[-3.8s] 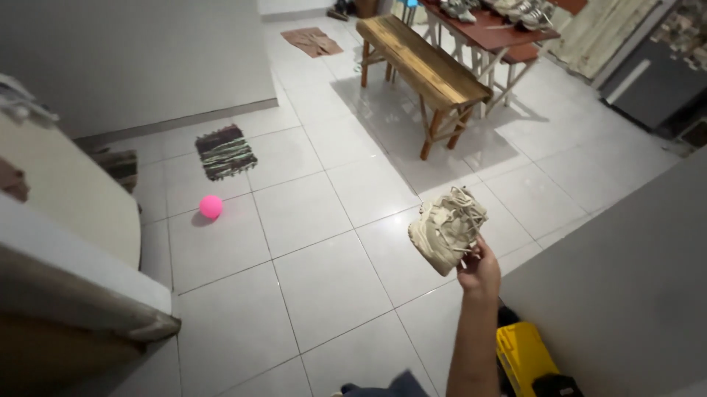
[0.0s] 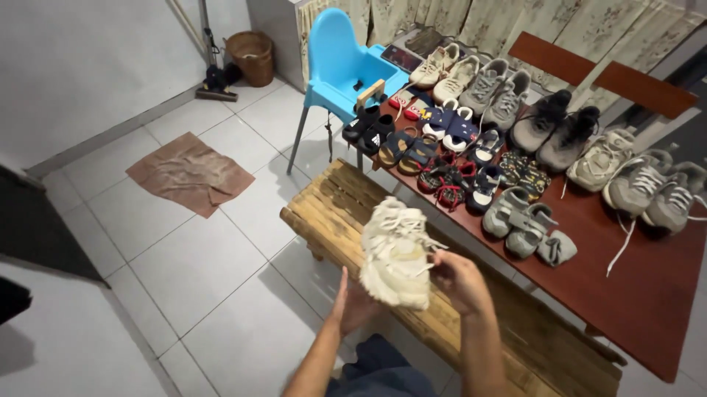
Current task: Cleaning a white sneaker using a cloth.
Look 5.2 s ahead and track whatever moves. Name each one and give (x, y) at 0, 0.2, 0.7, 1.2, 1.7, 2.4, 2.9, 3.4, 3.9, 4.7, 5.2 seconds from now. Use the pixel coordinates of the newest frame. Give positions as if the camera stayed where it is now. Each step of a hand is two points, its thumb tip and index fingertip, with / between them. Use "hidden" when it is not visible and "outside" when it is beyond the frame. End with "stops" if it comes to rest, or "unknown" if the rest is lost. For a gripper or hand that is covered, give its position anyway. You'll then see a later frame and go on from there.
white chunky sneaker: (395, 256) (384, 240) (415, 164) (440, 162) (461, 184) (449, 189) (434, 185) stops
small grey cloth: (557, 248) (557, 248) (557, 248) (557, 248) (561, 248) (568, 247) (578, 255) (570, 261) (592, 270) (588, 272) (595, 262)
left hand: (347, 270)/(377, 279) (348, 237)/(386, 239) (390, 161)/(409, 162) (414, 157)/(429, 163) (453, 179)/(443, 168) (443, 182)/(433, 177) (425, 178)/(428, 185) stops
right hand: (440, 256)/(435, 260) (423, 226)/(421, 240) (451, 162)/(448, 162) (475, 164)/(477, 161) (568, 206)/(569, 204) (554, 249)/(573, 242) (581, 261)/(591, 255) (572, 276)/(581, 270) (606, 275)/(598, 269) (587, 271)/(601, 270) (606, 263)/(608, 256)

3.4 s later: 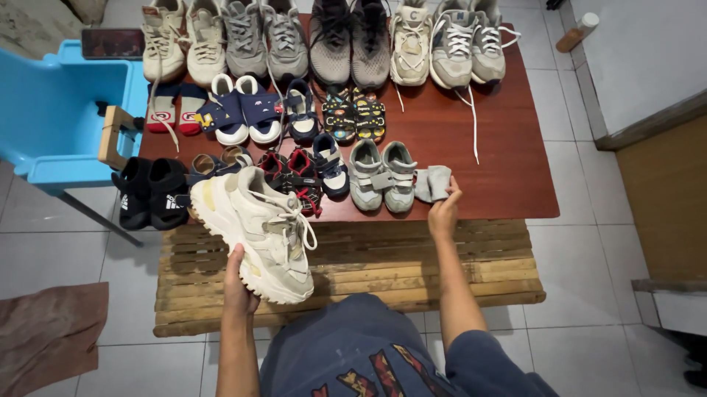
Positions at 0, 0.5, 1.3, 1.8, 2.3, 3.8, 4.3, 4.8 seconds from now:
white chunky sneaker: (256, 234) (253, 235) (255, 234) (257, 234) (257, 234) (248, 213) (227, 217) (144, 204)
small grey cloth: (434, 183) (455, 173) (453, 176) (452, 174) (454, 163) (258, 209) (218, 158) (154, 156)
left hand: (236, 243)/(255, 235) (231, 244)/(251, 236) (234, 244)/(255, 235) (237, 242)/(256, 233) (236, 242)/(254, 236) (274, 246)/(234, 216) (257, 256)/(209, 220) (178, 245)/(120, 205)
right hand: (443, 200)/(447, 192) (468, 176)/(459, 171) (452, 179)/(461, 170) (461, 174)/(459, 164) (462, 166)/(462, 155) (258, 219)/(246, 208) (209, 176)/(191, 164) (139, 173)/(115, 158)

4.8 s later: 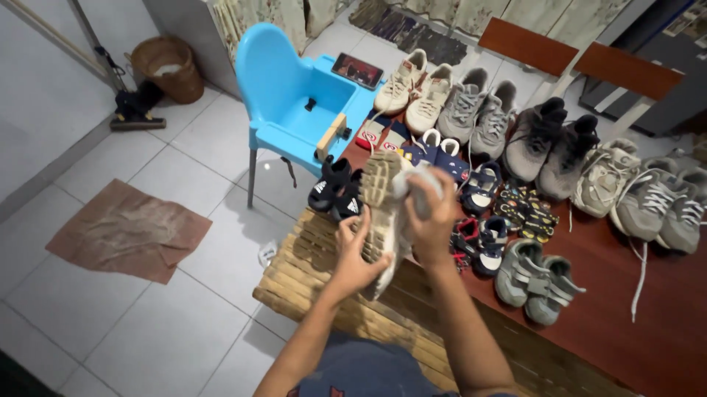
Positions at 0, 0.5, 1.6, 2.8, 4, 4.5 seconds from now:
white chunky sneaker: (386, 215) (364, 190) (379, 192) (372, 172) (346, 162) (382, 164)
small grey cloth: (421, 187) (370, 225) (420, 176) (390, 214) (356, 222) (366, 188)
left hand: (390, 260)/(367, 206) (361, 236)/(342, 185) (370, 240)/(364, 185) (369, 205)/(353, 169) (344, 183)/(332, 164) (363, 206)/(360, 177)
right hand: (406, 195)/(406, 179) (367, 230)/(362, 215) (417, 184)/(419, 170) (387, 219)/(382, 207) (352, 227)/(348, 218) (357, 186)/(361, 180)

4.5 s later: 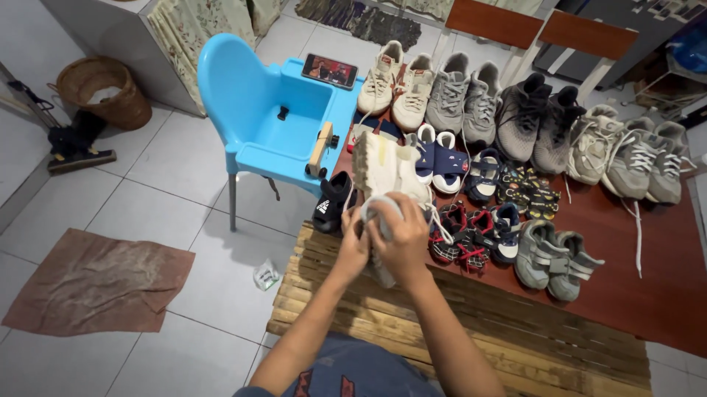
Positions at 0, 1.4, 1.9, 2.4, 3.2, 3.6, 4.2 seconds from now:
white chunky sneaker: (387, 182) (362, 197) (359, 203) (359, 209) (386, 218) (352, 204) (387, 205)
small grey cloth: (381, 214) (368, 271) (396, 274) (409, 268) (455, 239) (399, 247) (399, 246)
left hand: (377, 230)/(364, 198) (350, 230)/(370, 222) (341, 227)/(358, 227) (328, 226)/(348, 207) (357, 221)/(384, 213) (326, 222)/(343, 215) (383, 251)/(362, 201)
right hand: (371, 213)/(374, 206) (362, 289)/(355, 271) (382, 286)/(385, 277) (404, 284)/(402, 275) (456, 253)/(456, 238) (397, 260)/(388, 249) (391, 256)/(386, 238)

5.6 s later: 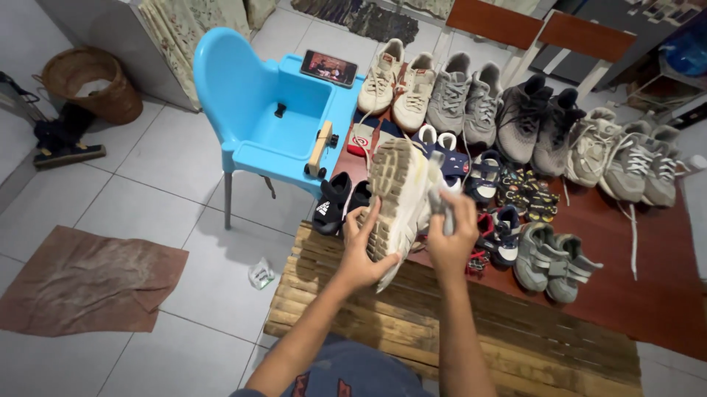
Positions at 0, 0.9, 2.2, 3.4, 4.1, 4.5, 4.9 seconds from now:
white chunky sneaker: (399, 204) (382, 198) (361, 209) (380, 218) (356, 211) (375, 214) (346, 198)
small grey cloth: (444, 198) (402, 257) (407, 251) (429, 244) (394, 257) (418, 201) (402, 247)
left hand: (401, 259)/(382, 199) (382, 239)/(357, 191) (345, 211)/(354, 209) (345, 217)/(379, 211) (321, 219)/(347, 210) (338, 218)/(369, 209) (304, 217)/(335, 199)
right hand: (439, 214)/(441, 189) (399, 264)/(396, 244) (409, 270)/(400, 254) (418, 242)/(419, 226) (398, 264)/(385, 256) (419, 215)/(411, 202) (403, 260)/(392, 250)

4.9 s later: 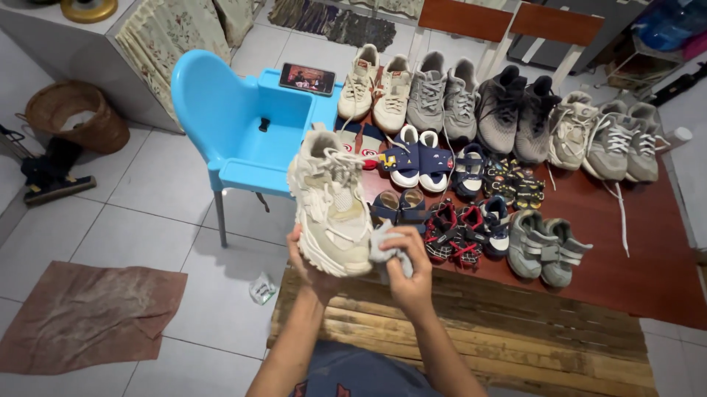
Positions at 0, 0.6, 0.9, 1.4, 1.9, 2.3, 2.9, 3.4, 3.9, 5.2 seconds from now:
white chunky sneaker: (330, 204) (341, 213) (365, 216) (371, 219) (361, 221) (344, 209) (322, 200) (362, 227) (365, 223) (402, 236)
small grey cloth: (388, 247) (391, 260) (412, 217) (420, 210) (409, 233) (402, 245) (364, 261) (411, 205) (398, 229) (417, 173)
left hand: (289, 227)/(320, 207) (302, 232)/(330, 211) (316, 226)/(350, 212) (332, 230)/(358, 207) (325, 232)/(347, 212) (314, 224)/(336, 210) (326, 229)/(309, 209) (342, 232)/(357, 221) (353, 229)/(364, 223) (390, 270)/(376, 218)
right hand: (389, 260)/(377, 251) (394, 264)/(383, 254) (409, 226)/(403, 213) (411, 212)/(412, 194) (402, 240)/(397, 220) (397, 255)/(389, 234) (353, 277)/(349, 265) (412, 210)/(407, 198) (397, 229)/(389, 223) (413, 173)/(407, 165)

